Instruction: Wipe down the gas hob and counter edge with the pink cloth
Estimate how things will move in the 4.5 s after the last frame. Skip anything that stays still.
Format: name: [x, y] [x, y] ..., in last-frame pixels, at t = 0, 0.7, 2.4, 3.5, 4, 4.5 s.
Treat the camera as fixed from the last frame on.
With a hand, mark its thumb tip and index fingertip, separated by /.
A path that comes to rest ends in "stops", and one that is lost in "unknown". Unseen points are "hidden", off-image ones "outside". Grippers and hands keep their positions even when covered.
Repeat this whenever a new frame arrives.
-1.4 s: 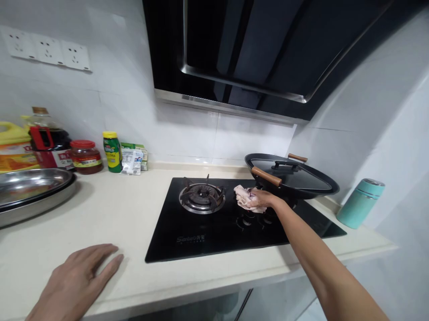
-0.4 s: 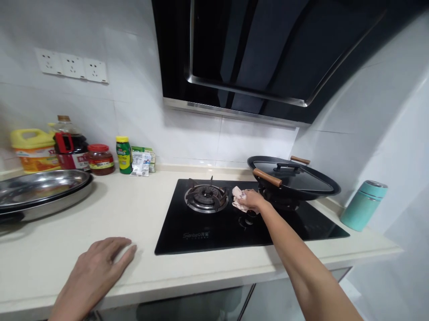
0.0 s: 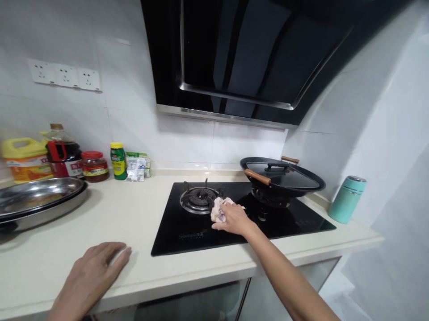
pink cloth with purple band: [221, 210] [275, 231] [283, 228] [256, 245] [315, 229] [285, 241]
right hand: [214, 225]/[220, 212] [280, 243]/[280, 232] [277, 222]/[276, 218] [255, 239]/[250, 234] [313, 223]/[315, 220] [284, 237]/[288, 236]

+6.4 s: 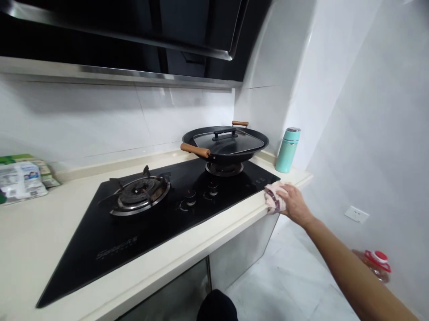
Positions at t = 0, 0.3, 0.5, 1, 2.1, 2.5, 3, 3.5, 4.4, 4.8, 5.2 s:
pink cloth with purple band: [275, 199] [281, 196] [269, 206] [148, 291] [80, 272] [83, 289] [174, 189] [167, 199] [156, 233] [198, 227] [240, 211]
right hand: [274, 207]/[275, 192] [282, 202]/[282, 187] [270, 215]/[264, 198] [152, 306]/[136, 287] [47, 293]/[60, 275] [78, 318]/[77, 287] [176, 179]/[175, 174] [157, 207]/[165, 198] [148, 242]/[148, 233] [200, 232]/[198, 226] [241, 218]/[241, 215]

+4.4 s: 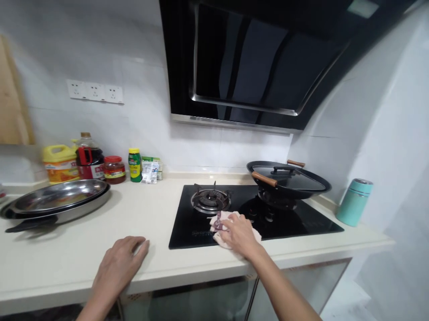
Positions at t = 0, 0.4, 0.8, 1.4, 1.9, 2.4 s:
pink cloth with purple band: [228, 229] [259, 239] [300, 242] [195, 264] [202, 275] [256, 263]
left hand: [147, 243]/[146, 245] [147, 242]/[145, 244] [149, 242]/[146, 244] [178, 254]/[180, 242] [220, 285]/[220, 252] [266, 270]/[271, 258]
right hand: [222, 234]/[221, 227] [262, 243]/[259, 239] [300, 248]/[300, 246] [190, 260]/[187, 253] [278, 229]/[274, 227] [274, 234]/[273, 234]

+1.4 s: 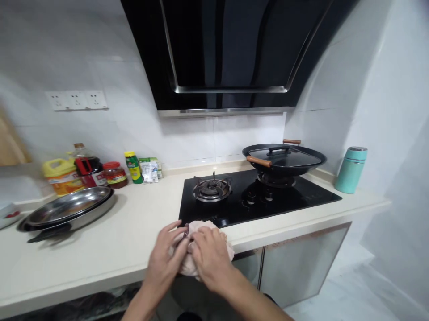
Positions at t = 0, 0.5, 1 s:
pink cloth with purple band: [200, 247] [209, 256] [258, 239]
left hand: [182, 241]/[184, 230] [226, 262]/[223, 234] [267, 244]/[271, 233]
right hand: [195, 244]/[192, 238] [276, 206]/[273, 206] [274, 212]/[273, 212]

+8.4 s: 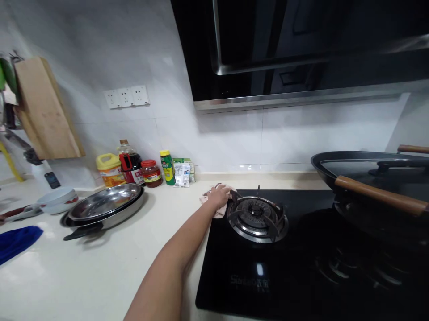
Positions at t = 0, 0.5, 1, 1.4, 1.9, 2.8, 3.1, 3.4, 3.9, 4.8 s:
pink cloth with purple band: [216, 200] [209, 215] [209, 232] [211, 253] [231, 264] [262, 300] [213, 268] [208, 268] [296, 317] outside
left hand: [229, 194]/[231, 190] [224, 209]/[224, 204] [224, 228]/[226, 220] [226, 252]/[229, 243] [259, 267]/[253, 250] outside/[298, 303] [235, 265]/[235, 248] [228, 261]/[229, 250] outside/[328, 299] outside/[300, 315]

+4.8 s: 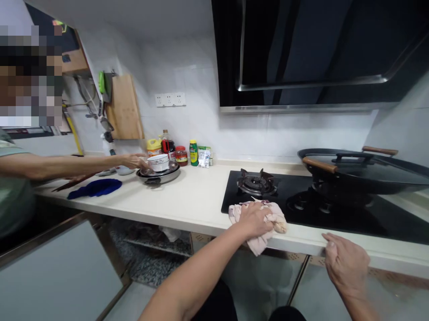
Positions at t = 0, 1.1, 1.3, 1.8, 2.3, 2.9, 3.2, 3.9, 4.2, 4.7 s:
pink cloth with purple band: [257, 223] [215, 229] [248, 231] [259, 239] [208, 223] [301, 242] [340, 250] [258, 239] [291, 245] [306, 218]
left hand: [271, 225]/[271, 216] [226, 230]/[221, 220] [268, 246]/[259, 226] [242, 232]/[245, 220] [205, 199]/[204, 201] [205, 203]/[204, 204] stops
right hand: [329, 245]/[322, 236] [328, 245]/[321, 236] [320, 241]/[314, 235] [263, 249]/[264, 228] [211, 233]/[209, 216] [317, 257]/[309, 236] [358, 261]/[345, 235] [274, 250]/[262, 230] [307, 256]/[295, 236] [309, 208]/[307, 198]

